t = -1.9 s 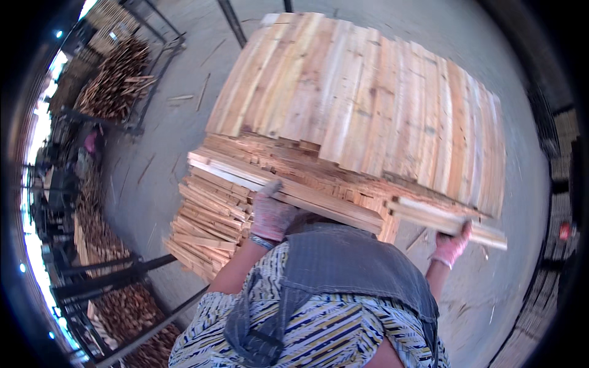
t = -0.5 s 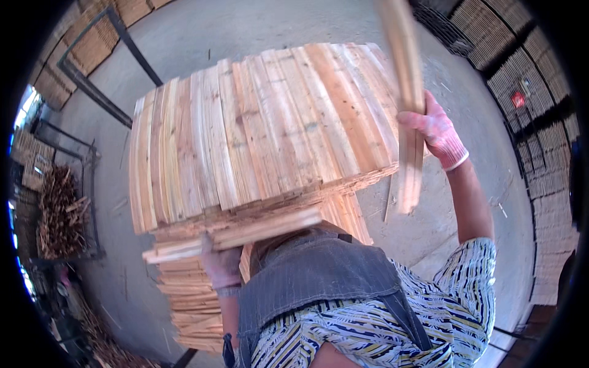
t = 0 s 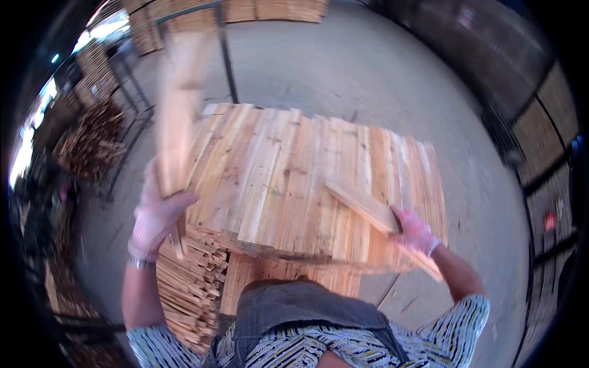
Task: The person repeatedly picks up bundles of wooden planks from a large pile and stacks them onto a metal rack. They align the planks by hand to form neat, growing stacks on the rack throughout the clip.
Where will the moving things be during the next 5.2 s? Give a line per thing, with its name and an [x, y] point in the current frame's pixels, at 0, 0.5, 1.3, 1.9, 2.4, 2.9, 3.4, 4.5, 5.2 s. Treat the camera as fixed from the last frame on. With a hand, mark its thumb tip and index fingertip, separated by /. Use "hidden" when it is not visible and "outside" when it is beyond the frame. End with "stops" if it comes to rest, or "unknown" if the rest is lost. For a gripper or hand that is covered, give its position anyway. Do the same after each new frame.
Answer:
bundle of long pale planks: [177, 138] [246, 116] [255, 120] [264, 117] [253, 119] [269, 113] stops
small bundle of pale planks: [382, 219] [388, 189] [389, 180] [380, 141] [386, 129] [386, 129] [395, 135] stops
short pale wooden planks: hidden [375, 212] [375, 212] [375, 212] [375, 212] [375, 212] [375, 212] [250, 241] [255, 312]
left hand: [188, 194]/[168, 164] [256, 128]/[258, 109] [262, 127]/[268, 119] [254, 130]/[262, 114] [243, 135]/[245, 113] [269, 226]/[259, 202] [270, 219]/[262, 195] [212, 289]/[215, 283] [194, 282]/[182, 295]
right hand: [391, 238]/[393, 205] [407, 219]/[408, 187] [412, 202]/[408, 175] [383, 152]/[371, 136] [359, 179]/[359, 152] [407, 199]/[408, 178] [388, 143]/[384, 122] [275, 269]/[279, 246] [263, 323]/[276, 324]

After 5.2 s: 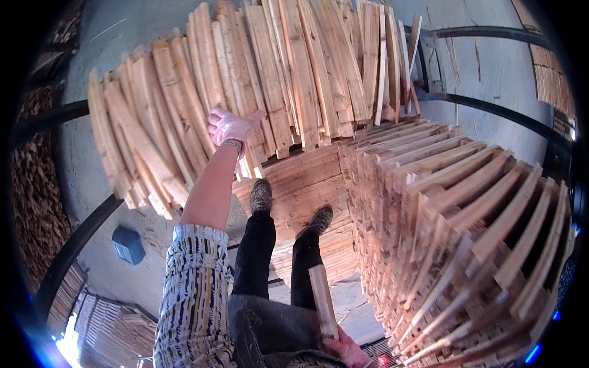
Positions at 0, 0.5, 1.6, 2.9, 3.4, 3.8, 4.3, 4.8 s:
short pale wooden planks: [325, 308] [334, 307] hidden [439, 350] [448, 356] [435, 366] outside hidden
bundle of light wooden planks: [225, 87] [215, 120] hidden [487, 277] [487, 272] [493, 296] [499, 295] hidden
left hand: [254, 120]/[209, 113] [216, 142]/[222, 146] unknown
right hand: [328, 339]/[323, 328] [339, 330]/[328, 323] unknown

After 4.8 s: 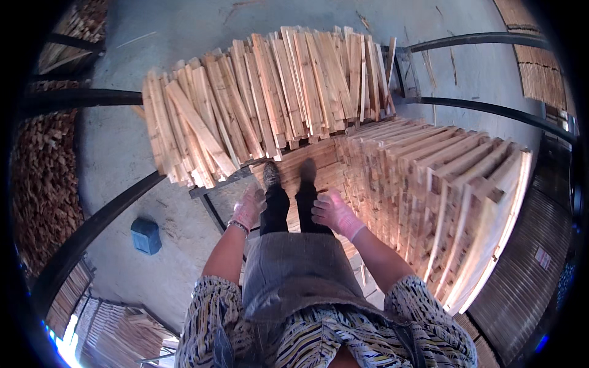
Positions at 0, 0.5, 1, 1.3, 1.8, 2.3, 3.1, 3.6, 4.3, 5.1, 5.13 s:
large bundle of wooden planks: [258, 97] [258, 97] [268, 102] [267, 103] [267, 115] [274, 123] [272, 111] [281, 126] [471, 142] [466, 322] [465, 322]
left hand: [252, 184]/[258, 186] [260, 157]/[249, 157] [273, 160]/[248, 152] [245, 150]/[255, 149] [260, 173]/[270, 171] [252, 185]/[253, 187] [241, 154]/[247, 154] [250, 184]/[260, 186] [356, 180]/[337, 132] [469, 304]/[468, 285] [469, 305]/[467, 284]
right hand: [331, 187]/[318, 196] [306, 123]/[298, 138] [296, 133]/[292, 143] [288, 144]/[292, 140] [299, 170]/[303, 165] [321, 152]/[311, 158] [299, 148]/[295, 148] [311, 177]/[306, 172] [456, 301]/[462, 227] [456, 327]/[452, 311] [456, 326]/[450, 310]

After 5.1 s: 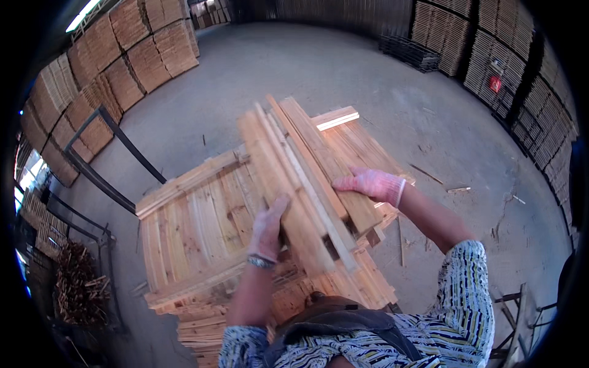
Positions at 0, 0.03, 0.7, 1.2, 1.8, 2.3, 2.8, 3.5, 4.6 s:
large bundle of wooden planks: [308, 184] [313, 180] [306, 177] [316, 172] [303, 173] [303, 173] [303, 173] [306, 170] [266, 199]
flat pale plank: hidden hidden [278, 192] [171, 245] [175, 250] [150, 260] [158, 254] [145, 251] [145, 251]
tan wooden plank: hidden hidden hidden [345, 149] [367, 136] [222, 221] [183, 238] stops
pair of pinkish planks: hidden hidden hidden hidden hidden hidden hidden [286, 182] [212, 219]
left hand: [280, 199]/[277, 195] [287, 193]/[280, 192] [279, 173]/[282, 181] [179, 230]/[189, 232] [189, 225]/[169, 214] [164, 236]/[150, 230] [159, 234]/[150, 230] [280, 173]/[289, 180] [202, 197]/[208, 195]
right hand: [336, 181]/[337, 177] [338, 176]/[340, 175] [344, 174]/[354, 149] [357, 160]/[359, 124] [374, 141]/[379, 117] [219, 217]/[230, 194] [224, 212]/[220, 181] [292, 174]/[304, 149] [267, 193]/[279, 161]

